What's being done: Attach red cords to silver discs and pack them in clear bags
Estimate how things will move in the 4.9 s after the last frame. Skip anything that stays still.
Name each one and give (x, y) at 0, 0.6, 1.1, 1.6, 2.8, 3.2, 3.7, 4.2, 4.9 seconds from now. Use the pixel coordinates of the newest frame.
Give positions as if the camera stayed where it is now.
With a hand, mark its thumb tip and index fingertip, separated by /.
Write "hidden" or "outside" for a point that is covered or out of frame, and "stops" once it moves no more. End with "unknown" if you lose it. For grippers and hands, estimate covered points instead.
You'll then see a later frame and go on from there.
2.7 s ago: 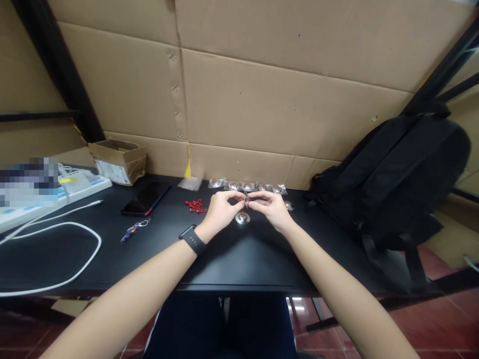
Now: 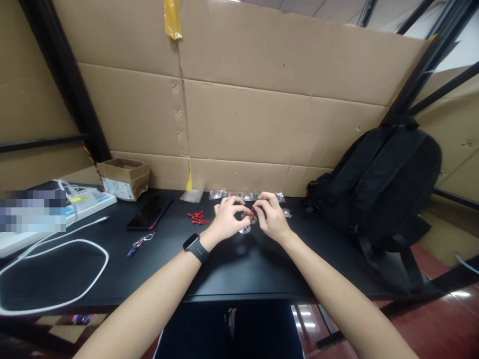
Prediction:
silver disc with red cord: (252, 216) (247, 214) (246, 215) (246, 217) (245, 218) (237, 215) (233, 223) (233, 222) (240, 207)
silver disc with red cord: (245, 228) (245, 228) (245, 228) (245, 228) (245, 228) (245, 228) (247, 226) (250, 225) (256, 209)
left hand: (249, 218)/(251, 215) (246, 210)/(246, 212) (245, 209)/(246, 211) (245, 210)/(245, 212) (245, 213)/(244, 211) (236, 210)/(236, 212) (232, 218)/(233, 221) (232, 216)/(231, 220) (236, 202)/(236, 204)
right hand: (258, 208)/(253, 207) (252, 210)/(249, 210) (248, 212)/(247, 209) (251, 212)/(251, 213) (246, 210)/(244, 211) (245, 220)/(243, 213) (247, 224)/(248, 225) (251, 223)/(252, 225) (261, 206)/(259, 209)

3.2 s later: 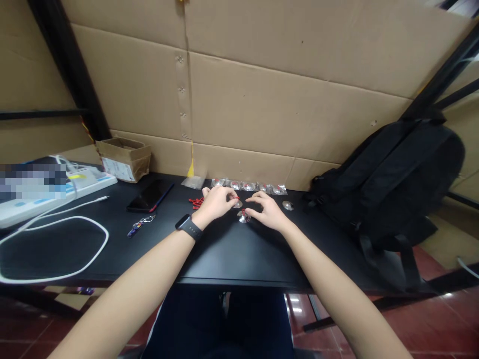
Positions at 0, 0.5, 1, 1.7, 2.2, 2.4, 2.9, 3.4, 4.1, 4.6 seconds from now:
silver disc with red cord: (238, 204) (234, 212) (234, 211) (242, 196) (247, 196) (247, 195) (248, 196) (259, 193) (270, 188) (277, 192)
silver disc with red cord: (244, 218) (248, 216) (251, 215) (258, 199) (252, 195) (250, 198) (249, 195) (262, 193) (273, 188) (281, 193)
small clear plastic bag: hidden hidden hidden hidden hidden hidden hidden (195, 180) (197, 162) (255, 211)
left hand: (238, 200)/(237, 201) (233, 207)/(234, 210) (233, 205)/(231, 209) (238, 191)/(238, 193) (246, 193)/(248, 197) (249, 194)/(250, 197) (245, 194)/(246, 195) (199, 185)/(194, 177) (187, 165)/(188, 166) (251, 226)/(257, 221)
right hand: (246, 209)/(245, 203) (248, 214)/(248, 215) (252, 213)/(253, 215) (263, 197)/(261, 199) (255, 196)/(253, 196) (253, 197)/(252, 195) (247, 206)/(248, 189) (257, 200)/(259, 187) (266, 194)/(269, 182) (271, 199)/(272, 187)

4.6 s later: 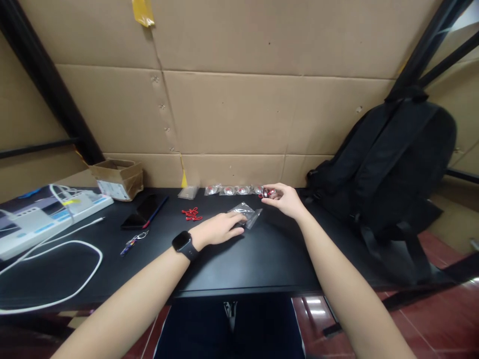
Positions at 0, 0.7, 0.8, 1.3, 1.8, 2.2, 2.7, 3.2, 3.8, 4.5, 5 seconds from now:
silver disc with red cord: (268, 192) (256, 205) (254, 207) (246, 215) (244, 213) stops
left hand: (243, 230)/(250, 224) (246, 236)/(253, 227) (246, 236)/(253, 226) (246, 239)/(253, 228) (245, 242)/(251, 232) (243, 232)/(250, 223) (238, 226)/(242, 213) (238, 226)/(239, 209) (236, 225)/(242, 210) (235, 221)/(237, 219) (233, 211)/(233, 218)
right hand: (263, 201)/(263, 188) (251, 222)/(257, 217) (249, 221)/(256, 217) (249, 216)/(253, 215) (245, 215)/(250, 210) (250, 211)/(248, 206) (251, 212)/(244, 205) (249, 214)/(243, 201) (252, 217)/(245, 212) (250, 214)/(247, 212) (251, 212)/(251, 217)

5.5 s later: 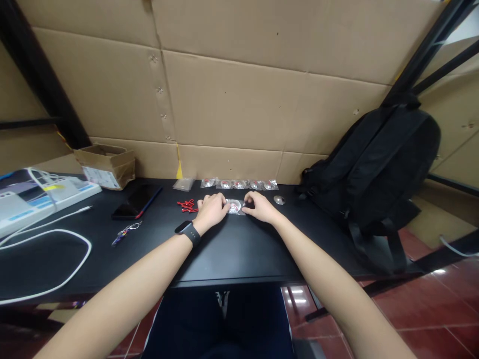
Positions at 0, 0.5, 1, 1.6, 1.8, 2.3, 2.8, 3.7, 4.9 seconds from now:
silver disc with red cord: (234, 206) (236, 206) (238, 203) (233, 189) (225, 179) hidden hidden hidden hidden
small clear plastic bag: (234, 206) (235, 207) (237, 203) (232, 189) (224, 179) (218, 182) stops
silver disc: (279, 200) (279, 200) (279, 200) (279, 200) (279, 200) (279, 200) (280, 200) (282, 200) (232, 191)
red cord: hidden hidden hidden hidden hidden hidden hidden (199, 211) (232, 195)
left hand: (230, 205)/(225, 207) (230, 212)/(233, 207) (231, 201)/(235, 201) (218, 193)/(219, 182) (186, 180)/(187, 170) (181, 186)/(184, 178) (180, 185)/(179, 180) (195, 210)/(195, 212) (233, 196)/(234, 195)
right hand: (244, 210)/(245, 205) (244, 213)/(236, 205) (239, 209)/(237, 203) (237, 188)/(238, 189) (229, 178)/(229, 179) (222, 184)/(227, 177) (264, 192)/(260, 186) (278, 204)/(275, 197) (239, 197)/(237, 184)

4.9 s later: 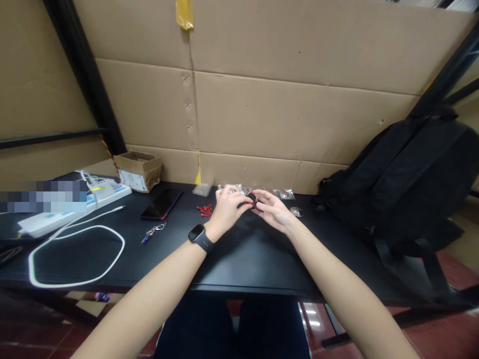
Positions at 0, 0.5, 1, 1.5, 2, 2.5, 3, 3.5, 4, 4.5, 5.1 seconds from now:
right hand: (259, 206)/(256, 193) (258, 208)/(256, 194) (253, 211)/(256, 201) (251, 209)/(250, 202) (250, 208)/(249, 199) (249, 209)/(249, 199) (252, 203)/(250, 198) stops

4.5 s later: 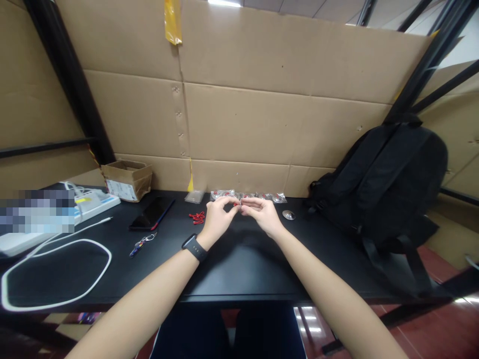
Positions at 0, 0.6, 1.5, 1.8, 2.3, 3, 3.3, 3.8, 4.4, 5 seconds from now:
silver disc: (240, 203) (240, 203) (244, 216) (244, 222) (254, 213) (255, 215) (255, 215) hidden hidden hidden
silver disc: (288, 214) (288, 214) (288, 214) (288, 214) (288, 214) (289, 214) (289, 214) (242, 204) stops
red cord: (238, 203) (239, 205) (244, 215) (246, 218) (256, 209) (256, 211) (256, 211) hidden hidden hidden
red cord: hidden hidden hidden hidden hidden (206, 221) (229, 214) (238, 205) (240, 208) (240, 209)
left hand: (239, 206)/(240, 204) (243, 208)/(242, 205) (246, 218)/(246, 217) (244, 219)/(244, 221) (201, 209)/(202, 207) (203, 223)/(203, 223) (228, 214)/(228, 215) (237, 206)/(237, 207) (241, 209)/(241, 207) (240, 209)/(241, 209)
right hand: (243, 209)/(242, 201) (243, 212)/(244, 203) (247, 210)/(246, 211) (246, 214)/(245, 217) (258, 208)/(257, 210) (290, 221)/(286, 206) (290, 218)/(286, 208) (247, 212)/(246, 198) stops

